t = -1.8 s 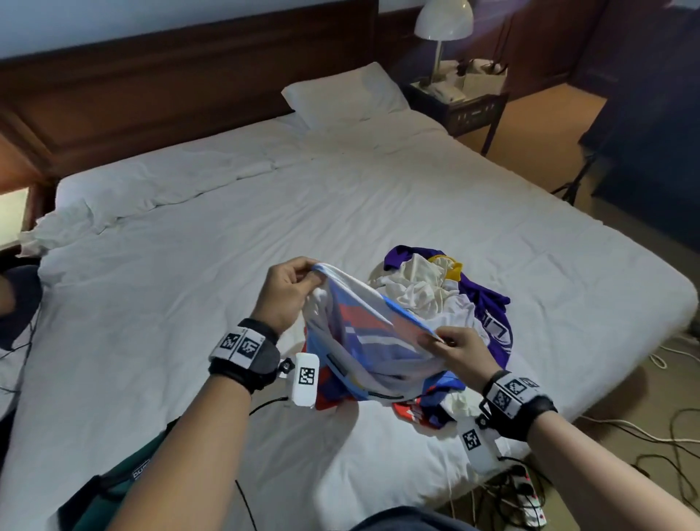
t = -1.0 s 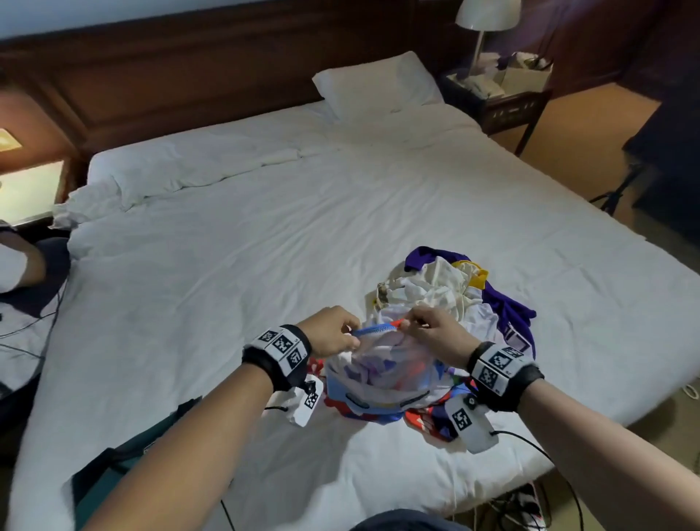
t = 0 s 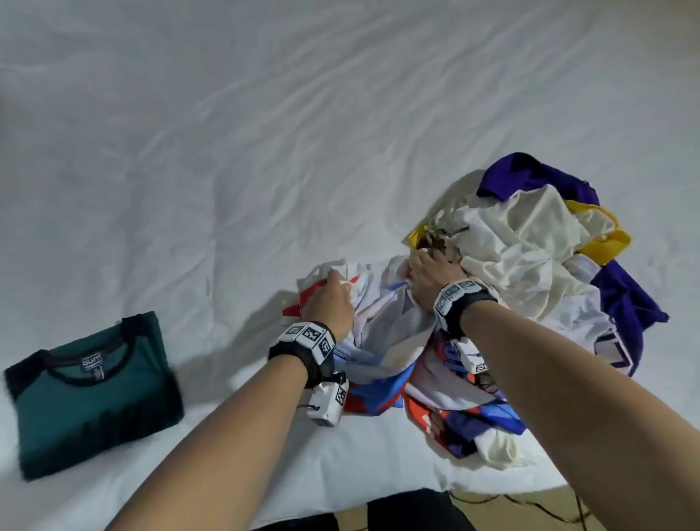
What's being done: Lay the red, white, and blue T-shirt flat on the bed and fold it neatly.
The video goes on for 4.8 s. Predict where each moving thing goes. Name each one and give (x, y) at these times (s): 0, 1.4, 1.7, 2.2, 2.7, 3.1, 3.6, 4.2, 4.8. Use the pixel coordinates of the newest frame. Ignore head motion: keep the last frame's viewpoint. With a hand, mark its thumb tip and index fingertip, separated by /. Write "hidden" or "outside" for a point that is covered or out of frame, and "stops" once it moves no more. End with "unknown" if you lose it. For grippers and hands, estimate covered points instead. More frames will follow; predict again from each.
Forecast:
red, white and blue T-shirt: (377, 334) (352, 26) outside (316, 216) (316, 281) (317, 279) stops

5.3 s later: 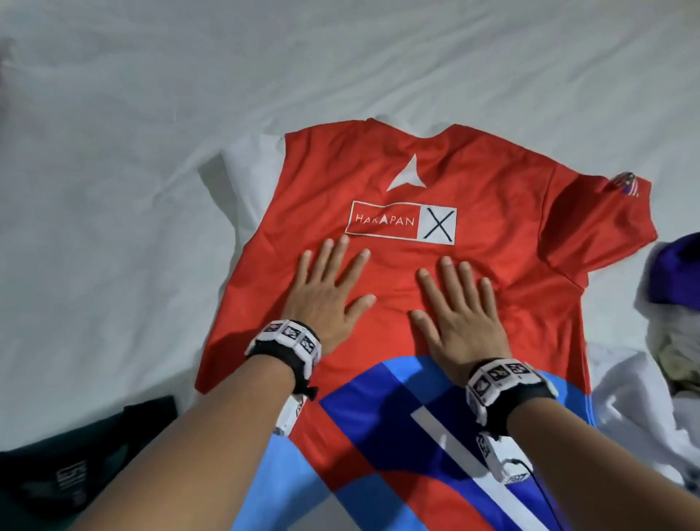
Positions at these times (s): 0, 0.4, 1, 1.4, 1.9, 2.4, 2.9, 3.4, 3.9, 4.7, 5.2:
red, white and blue T-shirt: (396, 353) (396, 353) (396, 353) (396, 353) (371, 314) (376, 307) (379, 304) (362, 302) stops
left hand: (368, 296)/(362, 252) (379, 252)/(375, 210) (384, 174)/(378, 139) (422, 195)/(406, 158) (497, 254)/(488, 213) stops
right hand: (418, 313)/(426, 272) (402, 264)/(406, 226) (430, 192)/(441, 158) (479, 197)/(495, 172) (613, 209)/(626, 222) (648, 205)/(669, 211) outside (647, 270)/(651, 274) (664, 275)/(698, 264) (688, 224)/(695, 215) (656, 215)/(675, 189)

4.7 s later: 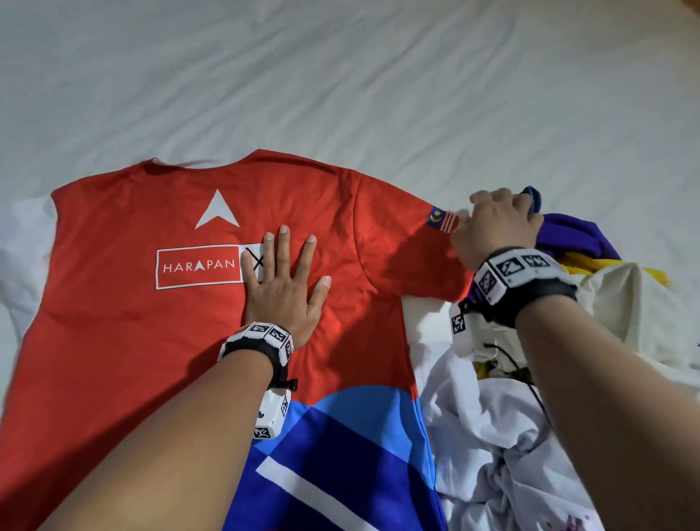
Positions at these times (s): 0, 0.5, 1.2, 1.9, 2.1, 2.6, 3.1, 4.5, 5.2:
red, white and blue T-shirt: (206, 356) (207, 354) (207, 354) (253, 367) (258, 362) (253, 361) (215, 373) (203, 398) (203, 398)
left hand: (324, 277)/(308, 237) (324, 278)/(307, 238) (303, 283)/(307, 244) (23, 256)/(23, 270) (97, 271)/(81, 266) (101, 270)/(85, 265) outside outside (154, 230)/(143, 193)
right hand: (469, 217)/(478, 206) (445, 213)/(455, 186) (329, 250)/(348, 214) (143, 304)/(169, 260) (147, 303)/(174, 261) (147, 303)/(173, 260) (146, 303)/(173, 260) (145, 303)/(174, 261) (202, 247)/(215, 209)

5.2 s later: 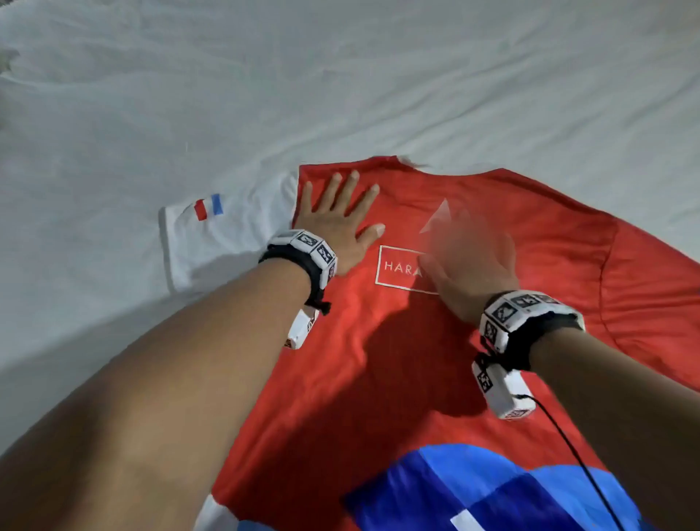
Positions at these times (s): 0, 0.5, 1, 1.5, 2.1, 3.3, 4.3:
red, white and blue T-shirt: (427, 411) (427, 411) (427, 411) (427, 411) (437, 449) (401, 492) (383, 483)
left hand: (379, 226)/(373, 188) (391, 331)/(384, 284) (371, 388)/(340, 343) (686, 429)/(617, 404) (576, 391)/(573, 392) outside/(451, 518) outside
right hand: (427, 254)/(441, 219) (457, 358)/(470, 313) (520, 429)/(546, 386) (665, 309)/(675, 282) (660, 251)/(660, 264) outside outside

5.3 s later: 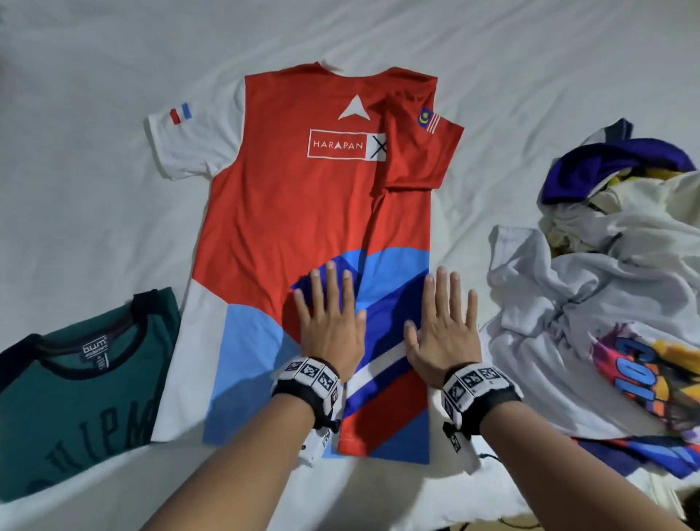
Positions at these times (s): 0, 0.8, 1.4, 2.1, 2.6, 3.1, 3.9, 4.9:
red, white and blue T-shirt: (323, 254) (323, 254) (335, 231) (340, 241) (344, 264) (344, 253) (345, 256) (343, 242)
left hand: (363, 312)/(344, 276) (264, 206)/(239, 185) (248, 200)/(223, 200) (306, 196)/(299, 200) (314, 277)/(301, 257) (249, 384)/(254, 366) (314, 364)/(299, 320) (249, 176)/(250, 173)
right hand: (411, 323)/(435, 278) (322, 192)/(330, 163) (244, 103)/(252, 71) (302, 84)/(302, 82) (292, 200)/(318, 169) (304, 275)/(315, 252) (328, 254)/(338, 231) (284, 212)/(284, 195)

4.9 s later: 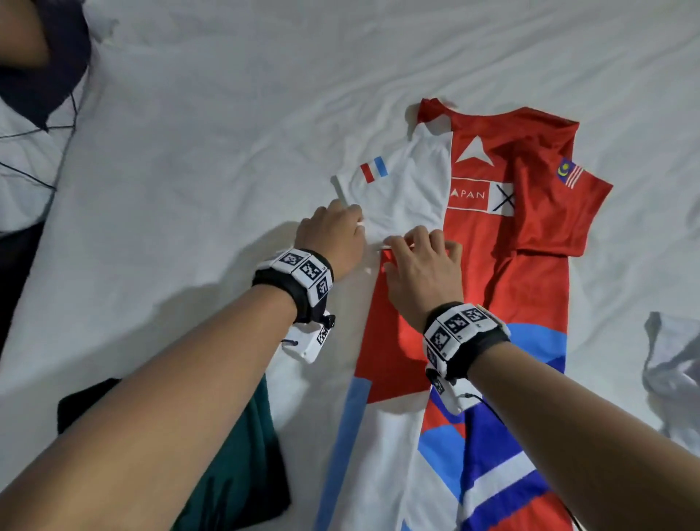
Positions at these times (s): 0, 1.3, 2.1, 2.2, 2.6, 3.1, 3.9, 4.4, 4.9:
red, white and blue T-shirt: (470, 317) (461, 307) (468, 305) (467, 306) (466, 311) (466, 311) (461, 309) (477, 318) (464, 318)
left hand: (359, 224)/(356, 218) (412, 243)/(409, 240) (429, 128)/(423, 141) (429, 121)/(431, 127) (403, 245)/(390, 254) (398, 239)/(384, 238) (551, 242)/(564, 240) (491, 243)/(488, 242) (479, 252)/(464, 249)
right hand: (394, 267)/(395, 248) (456, 281)/(464, 241) (416, 287)/(449, 251) (415, 287)/(448, 252) (416, 284)/(448, 251) (468, 270)/(463, 252) (586, 195)/(589, 194) (562, 249)/(584, 237) (564, 251)/(578, 245)

